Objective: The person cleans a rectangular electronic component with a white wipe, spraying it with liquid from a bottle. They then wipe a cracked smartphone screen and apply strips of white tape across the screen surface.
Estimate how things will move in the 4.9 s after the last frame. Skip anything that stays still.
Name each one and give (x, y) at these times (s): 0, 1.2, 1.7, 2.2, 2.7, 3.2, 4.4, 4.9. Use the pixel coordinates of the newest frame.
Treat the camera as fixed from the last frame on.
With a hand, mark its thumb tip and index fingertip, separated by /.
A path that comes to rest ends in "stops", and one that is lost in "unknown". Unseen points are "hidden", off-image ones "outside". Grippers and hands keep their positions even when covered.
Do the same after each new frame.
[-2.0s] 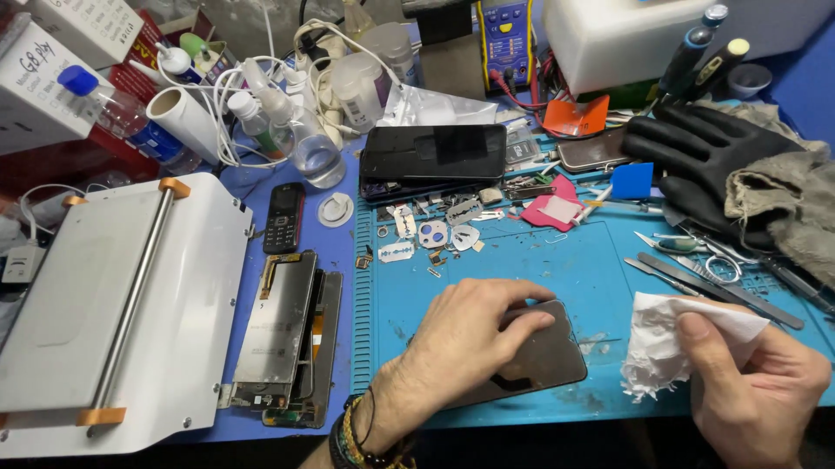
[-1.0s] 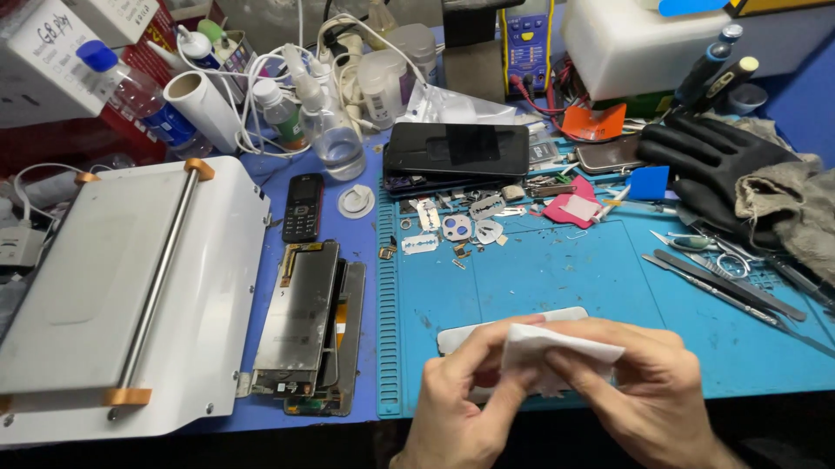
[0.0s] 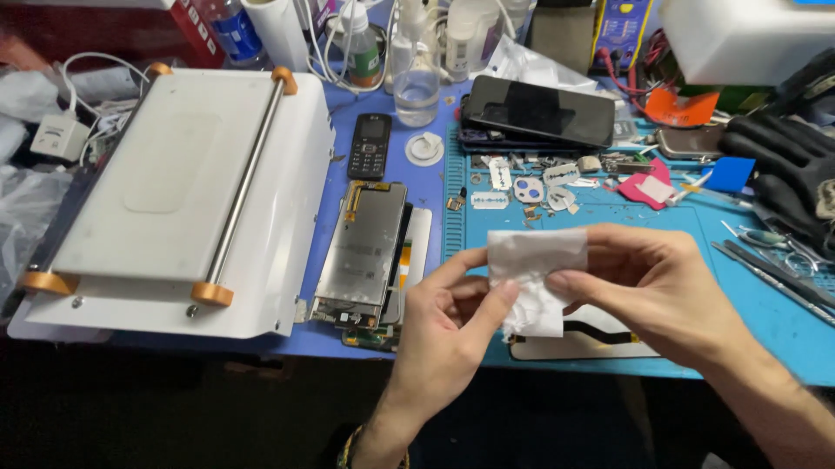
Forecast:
white wipe: (535, 274) (480, 254) (433, 218) (426, 220) (443, 232) (470, 241) (784, 306) (664, 326)
clear spray bottle: (416, 70) (424, 47) (580, 173) (547, 332) (543, 117) (428, 47) (436, 137) (436, 137)
left hand: (512, 300)/(511, 253) (475, 267)/(457, 209) (425, 229)/(391, 181) (424, 255)/(342, 172) (437, 256)/(399, 192) (462, 257)/(453, 240) (601, 364)/(566, 285) (617, 375)/(617, 318)
right hand: (564, 289)/(548, 252) (407, 18)/outside (572, 142)/(548, 39) (494, 276)/(480, 304) (544, 10)/(509, 8) outside (815, 297)/(768, 283) (684, 354)/(653, 319)

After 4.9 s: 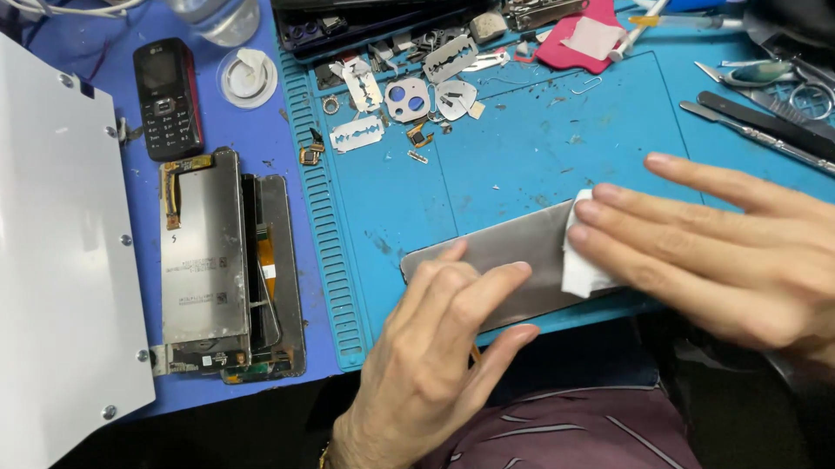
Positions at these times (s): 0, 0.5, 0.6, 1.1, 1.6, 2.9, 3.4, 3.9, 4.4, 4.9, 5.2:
phone display panel with silver back and flex cable: (511, 270) (507, 261) (505, 259) (506, 268) (501, 279) (500, 272) (501, 273) (504, 286) (505, 288) (499, 289) (498, 280)
white wipe: (590, 245) (553, 276) (563, 280) (539, 312) (524, 296) (551, 280) (538, 269) (510, 321) (536, 317) (560, 305) (566, 248)
left hand: (532, 326)/(521, 266) (472, 323)/(503, 303) (472, 323)/(501, 301) (473, 328)/(499, 310) (491, 317)/(495, 321) (456, 317)/(482, 298) (457, 320)/(483, 301) (462, 326)/(488, 308) (459, 333)/(487, 314) (464, 334)/(487, 311) (456, 325)/(477, 303)
right hand: (614, 278)/(575, 238) (578, 303)/(535, 268) (586, 308)/(544, 273) (573, 321)/(529, 284) (548, 323)/(512, 292) (574, 327)/(534, 292) (561, 334)/(519, 288) (546, 341)/(503, 306) (564, 344)/(522, 309) (596, 349)/(545, 300) (591, 318)/(548, 276)

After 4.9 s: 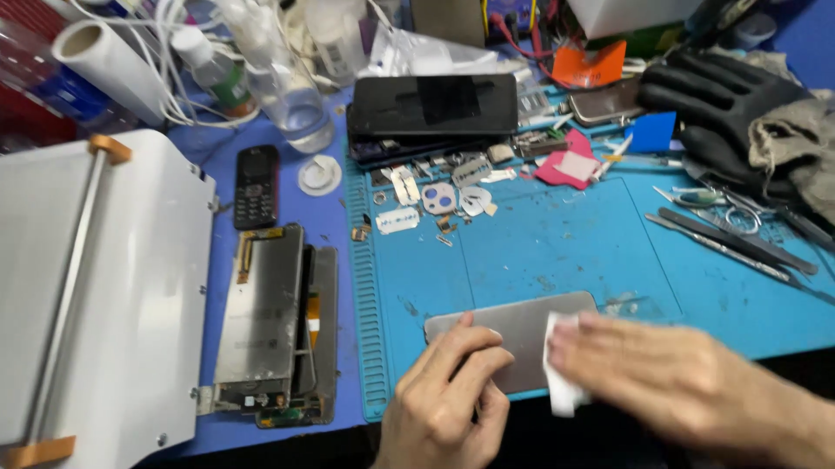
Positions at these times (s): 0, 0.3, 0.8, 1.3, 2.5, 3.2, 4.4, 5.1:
phone display panel with silver back and flex cable: (515, 347) (513, 337) (502, 343) (499, 345) (480, 344) (483, 345) (471, 344) (481, 339)
white wipe: (566, 362) (569, 315) (535, 334) (505, 367) (495, 329) (477, 335) (436, 336) (430, 335)
left hand: (486, 383)/(506, 361) (480, 375)/(498, 353) (478, 387)/(490, 367) (453, 385)/(459, 367) (454, 383)/(453, 376) (456, 378)/(454, 373) (445, 392)/(445, 395) (451, 390)/(449, 395)
right hand: (599, 403)/(554, 357) (594, 376)/(555, 338) (564, 372)/(526, 333) (535, 380)/(495, 353) (533, 370)/(483, 322) (515, 366)/(472, 334) (472, 361)/(432, 336) (459, 358)/(425, 333)

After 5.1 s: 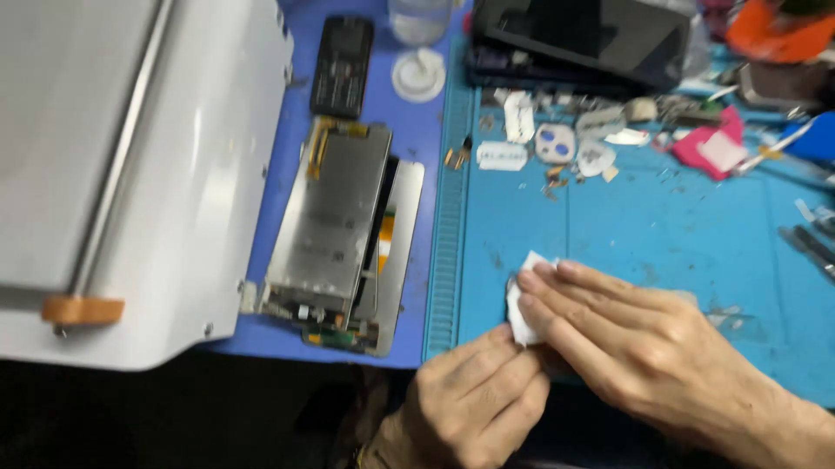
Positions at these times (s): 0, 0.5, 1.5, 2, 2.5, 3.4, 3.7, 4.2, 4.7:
phone display panel with silver back and flex cable: (603, 326) (598, 326) (600, 324) (606, 330) (611, 329) (635, 295) (625, 298) (636, 304) (641, 289)
white wipe: (527, 298) (517, 297) (562, 298) (602, 307) (584, 345) (609, 369) (684, 336) (689, 338) (700, 315)
left hand: (548, 369)/(542, 372) (541, 346)/(544, 355) (542, 348)/(541, 357) (546, 366)/(549, 360) (546, 351)/(556, 345) (528, 339)/(546, 332) (524, 344)/(546, 336) (580, 357)/(601, 316) (614, 360)/(628, 304)
right hand: (553, 333)/(524, 296) (539, 346)/(518, 305) (581, 355)/(558, 298) (624, 365)/(597, 302) (601, 392)/(569, 340) (631, 412)/(596, 364) (699, 393)/(676, 333) (690, 389)/(669, 331) (703, 376)/(687, 310)

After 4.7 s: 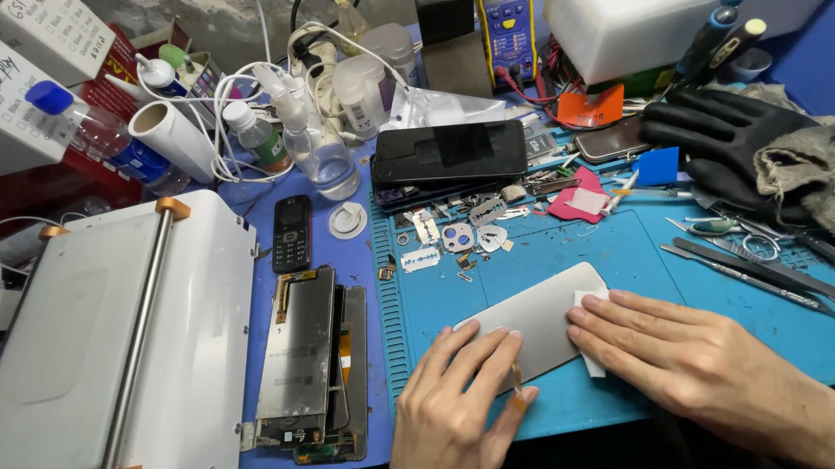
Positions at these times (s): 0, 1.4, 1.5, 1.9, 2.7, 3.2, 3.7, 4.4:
phone display panel with silver back and flex cable: (532, 328) (515, 337) (512, 338) (508, 333) (512, 336) (516, 333) (531, 323) (533, 329)
white wipe: (591, 332) (563, 356) (534, 382) (506, 403) (505, 413) (497, 398) stops
left hand: (530, 395)/(521, 344) (482, 377)/(479, 359) (481, 373)/(478, 357) (480, 369)/(475, 357) (480, 370)/(478, 357) (477, 369)/(482, 353) (481, 372)/(495, 360) (486, 376)/(498, 362)
right hand: (623, 384)/(575, 332) (582, 392)/(544, 358) (561, 405)/(529, 373) (533, 417)/(507, 390) (533, 427)/(507, 396) (507, 426)/(487, 407) (519, 423)/(499, 399) (520, 429)/(499, 413)

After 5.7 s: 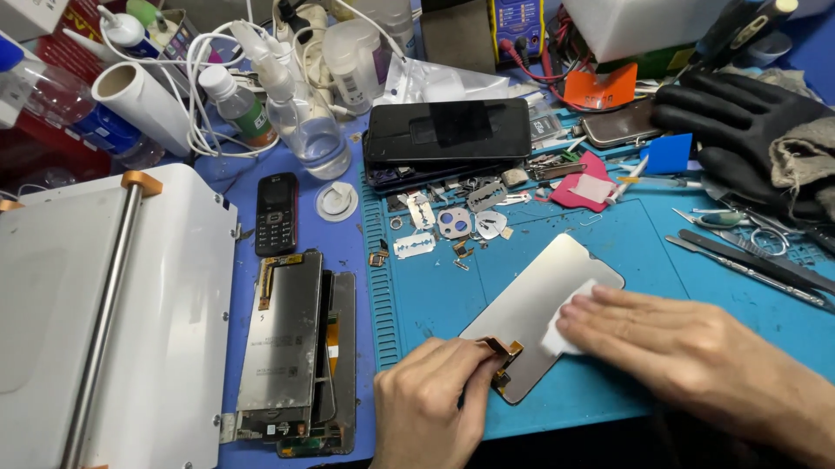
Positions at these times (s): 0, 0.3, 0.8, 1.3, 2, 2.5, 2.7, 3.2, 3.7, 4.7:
phone display panel with silver back and flex cable: (541, 319) (536, 309) (543, 305) (541, 303) (540, 302) (536, 317) (535, 321) (534, 319) (533, 317) (533, 305)
white wipe: (569, 320) (577, 319) (601, 282) (584, 289) (544, 318) (519, 322) (516, 320) (510, 319) (507, 312) (550, 320)
left hand: (485, 367)/(496, 355) (485, 356)/(495, 342) (491, 359)/(505, 338) (490, 357)/(503, 339) (489, 358)/(502, 340) (482, 367)/(495, 355) (480, 370)/(496, 360) (484, 368)/(497, 354) (480, 369)/(498, 354) (481, 364)/(498, 342)
right hand: (611, 379)/(562, 326) (606, 368)/(571, 323) (639, 325)/(597, 282) (616, 347)/(575, 298) (591, 346)/(546, 306) (569, 347)/(526, 306) (568, 334)/(528, 299) (558, 342)/(520, 299) (559, 327)/(521, 285) (590, 354)/(549, 309)

